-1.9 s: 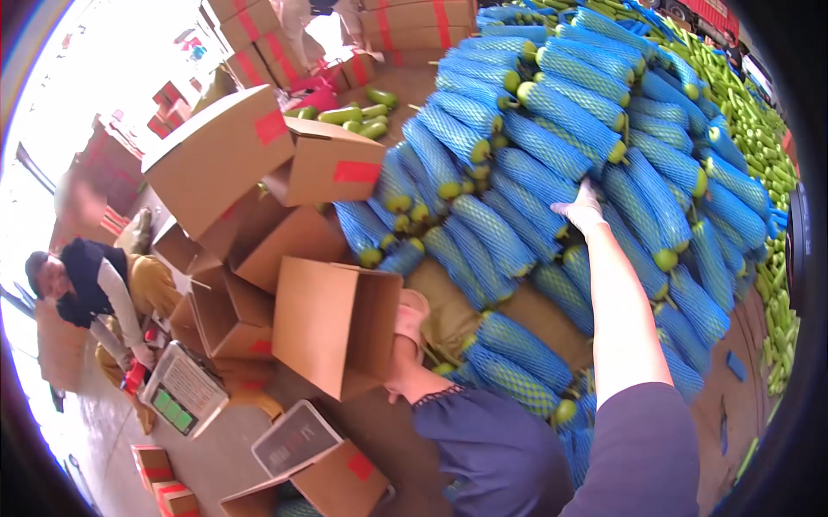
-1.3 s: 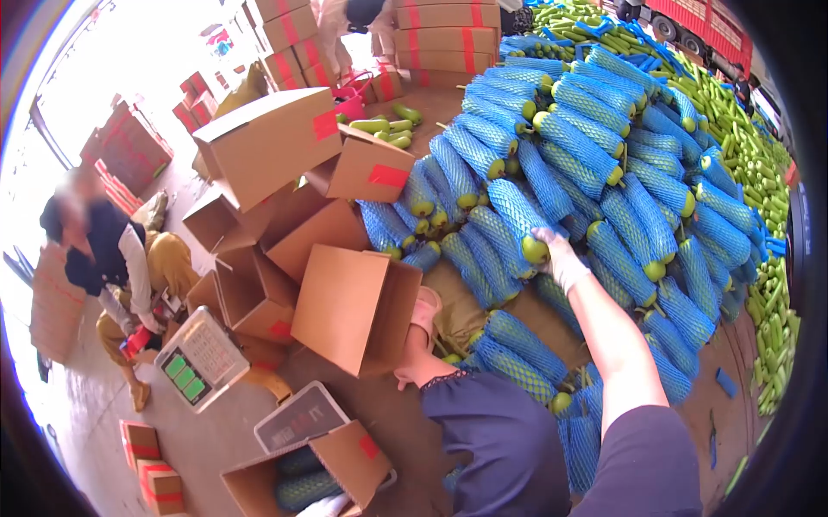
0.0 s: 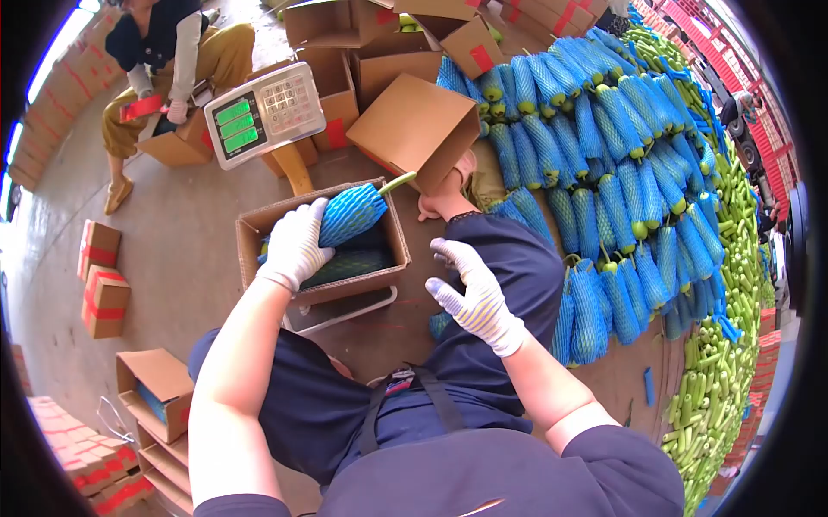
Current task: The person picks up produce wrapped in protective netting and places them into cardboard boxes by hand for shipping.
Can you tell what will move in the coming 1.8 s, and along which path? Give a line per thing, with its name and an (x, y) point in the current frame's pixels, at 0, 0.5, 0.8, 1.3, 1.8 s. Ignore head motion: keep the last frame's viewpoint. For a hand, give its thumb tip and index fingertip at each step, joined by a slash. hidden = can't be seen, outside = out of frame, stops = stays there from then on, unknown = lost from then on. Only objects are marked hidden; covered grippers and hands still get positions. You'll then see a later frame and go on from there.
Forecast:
green gourd in blue netting: (336, 220) (335, 220) (324, 218) (311, 226) (347, 230)
left hand: (329, 253)/(325, 202) (312, 232)/(309, 201) (323, 239)/(317, 200) (361, 241)/(371, 206) (323, 220)/(326, 201)
right hand: (429, 284)/(438, 244) (436, 296)/(438, 264) (418, 275)/(425, 247) (397, 254)/(406, 229) (396, 250)/(407, 225)

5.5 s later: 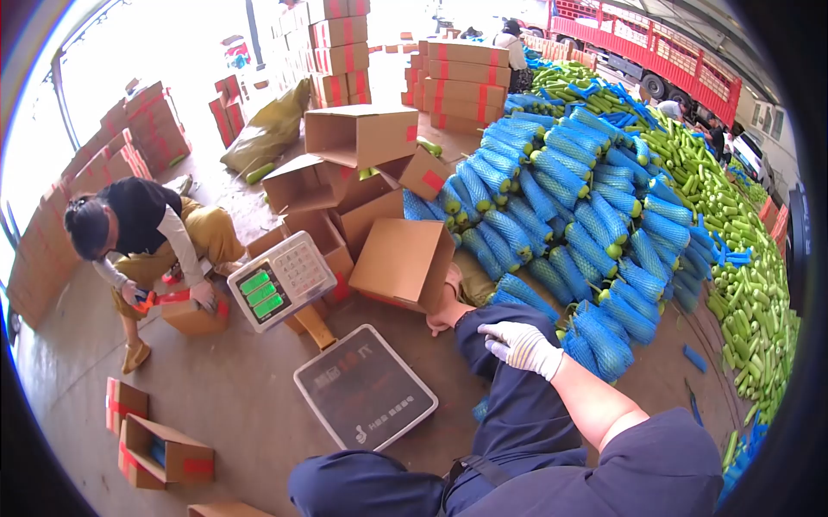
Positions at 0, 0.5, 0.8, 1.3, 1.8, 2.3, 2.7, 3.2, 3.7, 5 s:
open cardboard box with red tape: hidden outside outside outside outside outside (238, 515) (221, 475) (221, 475) hidden
open cardboard box with red tape: (402, 264) (402, 264) (402, 264) (402, 264) (402, 264) (402, 264) (402, 264) (406, 257) (396, 331) (385, 385)

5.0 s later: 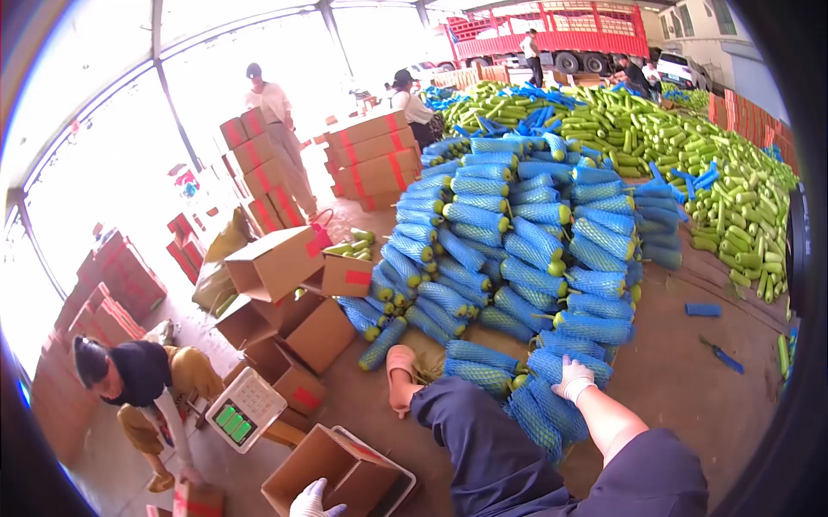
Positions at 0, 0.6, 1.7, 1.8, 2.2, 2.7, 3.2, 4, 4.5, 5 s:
left hand: (343, 508)/(321, 480) (335, 514)/(302, 484) stops

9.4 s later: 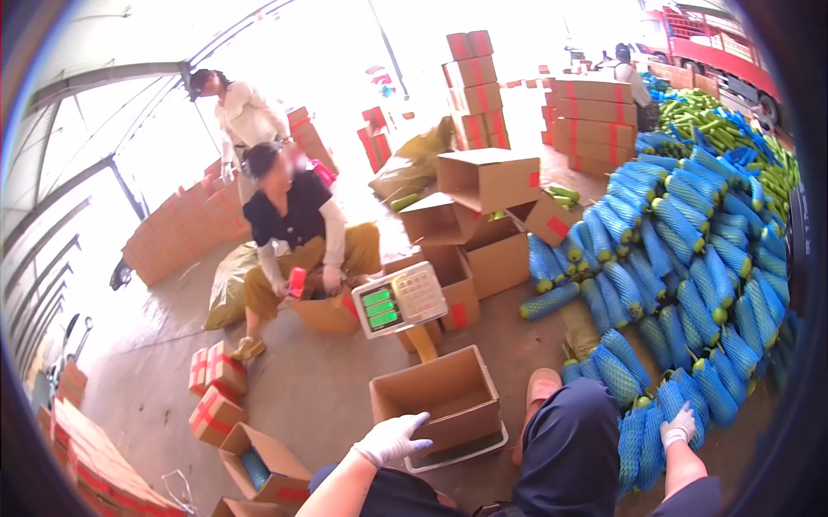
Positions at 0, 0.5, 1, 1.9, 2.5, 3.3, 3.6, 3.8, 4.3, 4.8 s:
open cardboard box with red tape: (435, 401) (443, 402) (436, 399) (427, 398) (426, 394) (447, 391) (446, 392) (447, 393) (464, 390) (454, 381)
left hand: (431, 443)/(426, 414) (429, 457)/(433, 417) (423, 435)/(428, 425) (429, 431)/(427, 404) (431, 427)/(425, 395) (428, 433)/(421, 392) (422, 432)/(424, 397) (417, 425)/(422, 395) (443, 426)/(443, 393) (423, 411)/(421, 389)

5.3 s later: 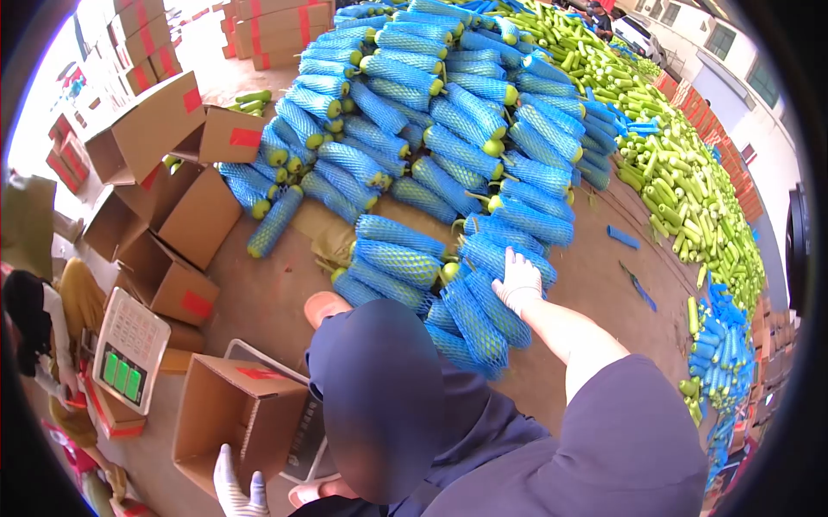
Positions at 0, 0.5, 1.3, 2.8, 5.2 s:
open cardboard box with red tape: (239, 423) (247, 415) (234, 384) (229, 448) (253, 399)
green gourd in blue netting: hidden (286, 139) (257, 127) (230, 473) hidden
left hand: (252, 475)/(226, 449) (251, 470)/(224, 448) (219, 409)/(213, 405) (288, 479)/(259, 469) (280, 441)/(261, 434)
right hand: (495, 284)/(513, 248) (475, 237)/(487, 217) (266, 161)/(280, 135) (277, 420)/(277, 412) (353, 171)/(360, 142)

